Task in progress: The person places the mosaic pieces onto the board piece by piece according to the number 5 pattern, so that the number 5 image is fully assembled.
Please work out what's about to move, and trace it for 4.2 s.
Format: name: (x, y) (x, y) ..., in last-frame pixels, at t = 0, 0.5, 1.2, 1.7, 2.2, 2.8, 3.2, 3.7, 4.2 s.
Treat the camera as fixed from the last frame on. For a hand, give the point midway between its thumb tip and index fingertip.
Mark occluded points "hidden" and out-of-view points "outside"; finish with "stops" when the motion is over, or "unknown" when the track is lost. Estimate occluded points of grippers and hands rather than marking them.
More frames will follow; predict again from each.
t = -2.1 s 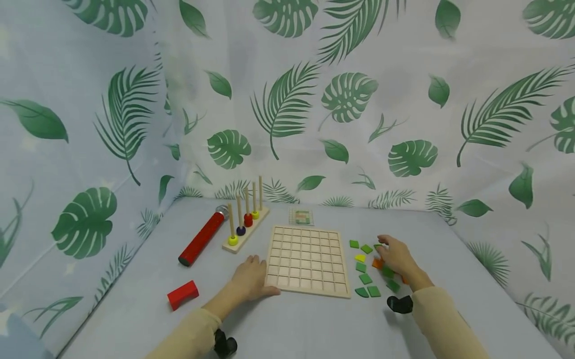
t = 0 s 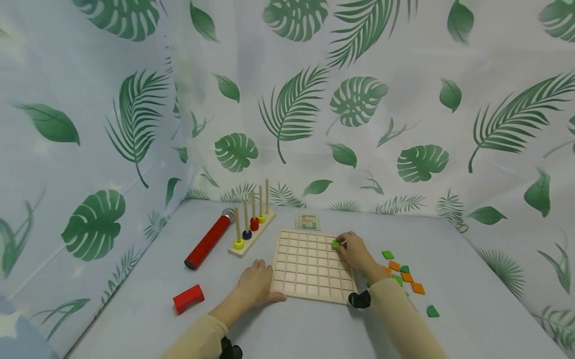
light green square tile: (362, 249) (362, 249) (362, 249) (362, 249) (362, 249) (362, 249) (361, 251) (362, 249) (344, 243)
right hand: (346, 244) (340, 245) (341, 245) (347, 241) (372, 244) (375, 247) (373, 247) (374, 246) (356, 240)

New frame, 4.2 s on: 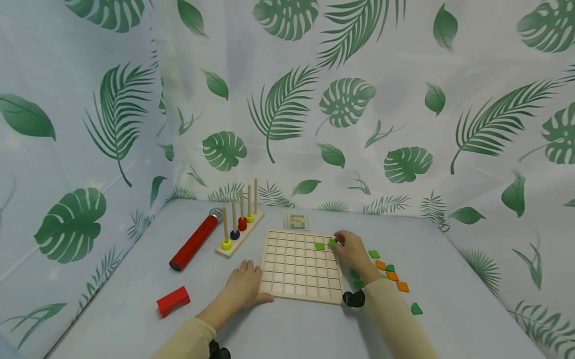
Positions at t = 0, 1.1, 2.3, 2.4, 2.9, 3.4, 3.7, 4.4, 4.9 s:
light green square tile: (332, 242) (309, 244) stops
light green square tile: (374, 253) (374, 253) (374, 253) (374, 253) (373, 253) (373, 253) (373, 253) (372, 251) (348, 243)
right hand: (343, 239) (320, 241) (343, 239) (348, 240) (372, 244) (381, 247) (385, 249) (385, 250) (360, 241)

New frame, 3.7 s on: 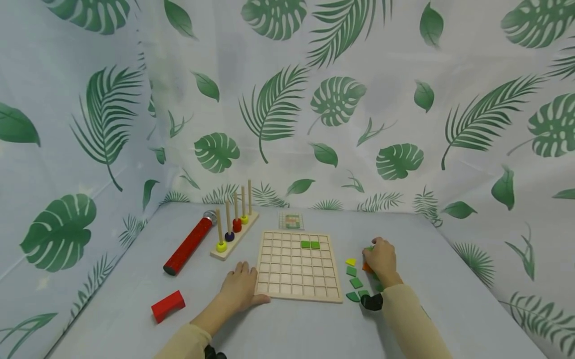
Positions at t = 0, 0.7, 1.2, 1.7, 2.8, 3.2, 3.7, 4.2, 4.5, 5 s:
light green square tile: (367, 250) (367, 248) (343, 242) (317, 240) (294, 242) stops
right hand: (379, 246) (379, 247) (355, 239) (327, 236) (305, 238) (306, 239) (315, 242) (353, 243) (378, 247) (400, 260)

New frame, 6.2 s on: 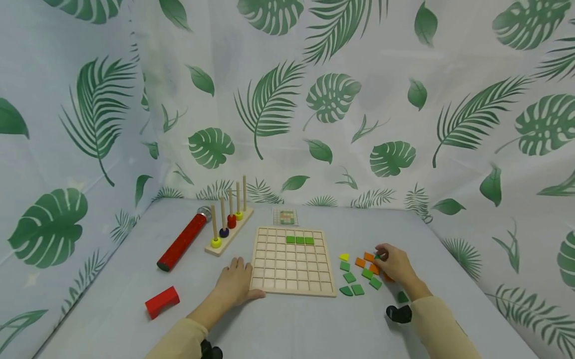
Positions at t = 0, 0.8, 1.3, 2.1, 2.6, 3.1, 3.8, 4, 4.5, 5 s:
dark green quarter-circle tile: (378, 255) (337, 240) (302, 237) (283, 235) (283, 237) stops
right hand: (384, 254) (343, 237) (308, 234) (287, 231) (288, 233) (291, 233) (331, 238) (347, 239) (373, 246) (377, 253)

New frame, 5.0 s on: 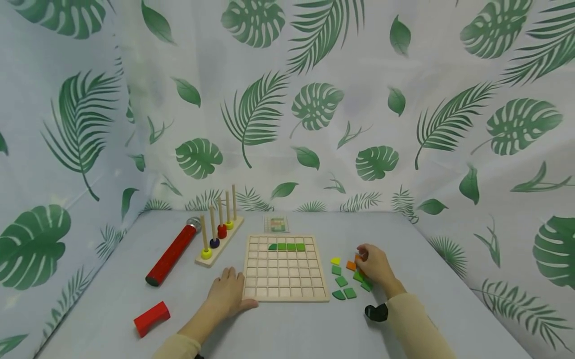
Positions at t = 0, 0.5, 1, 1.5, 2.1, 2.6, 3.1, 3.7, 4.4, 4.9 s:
orange square tile: (358, 258) (359, 258) (346, 249) (320, 250) (294, 254) (276, 253) stops
right hand: (366, 254) (367, 254) (354, 246) (328, 246) (302, 249) (284, 249) (281, 249) (284, 248) (319, 246) (349, 253)

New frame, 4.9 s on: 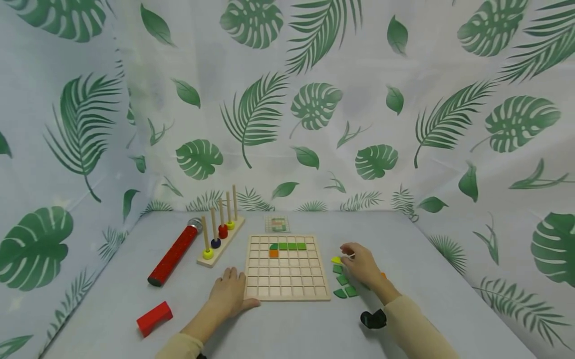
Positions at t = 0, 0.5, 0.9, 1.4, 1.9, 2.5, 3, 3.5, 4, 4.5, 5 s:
orange square tile: (381, 276) (381, 276) (381, 276) (385, 274) (374, 268) (333, 259) (304, 259) (279, 260) (273, 260) stops
right hand: (350, 252) (377, 263) (385, 272) (391, 272) (383, 264) (340, 255) (313, 255) (287, 256) (283, 257) (282, 257) (288, 254)

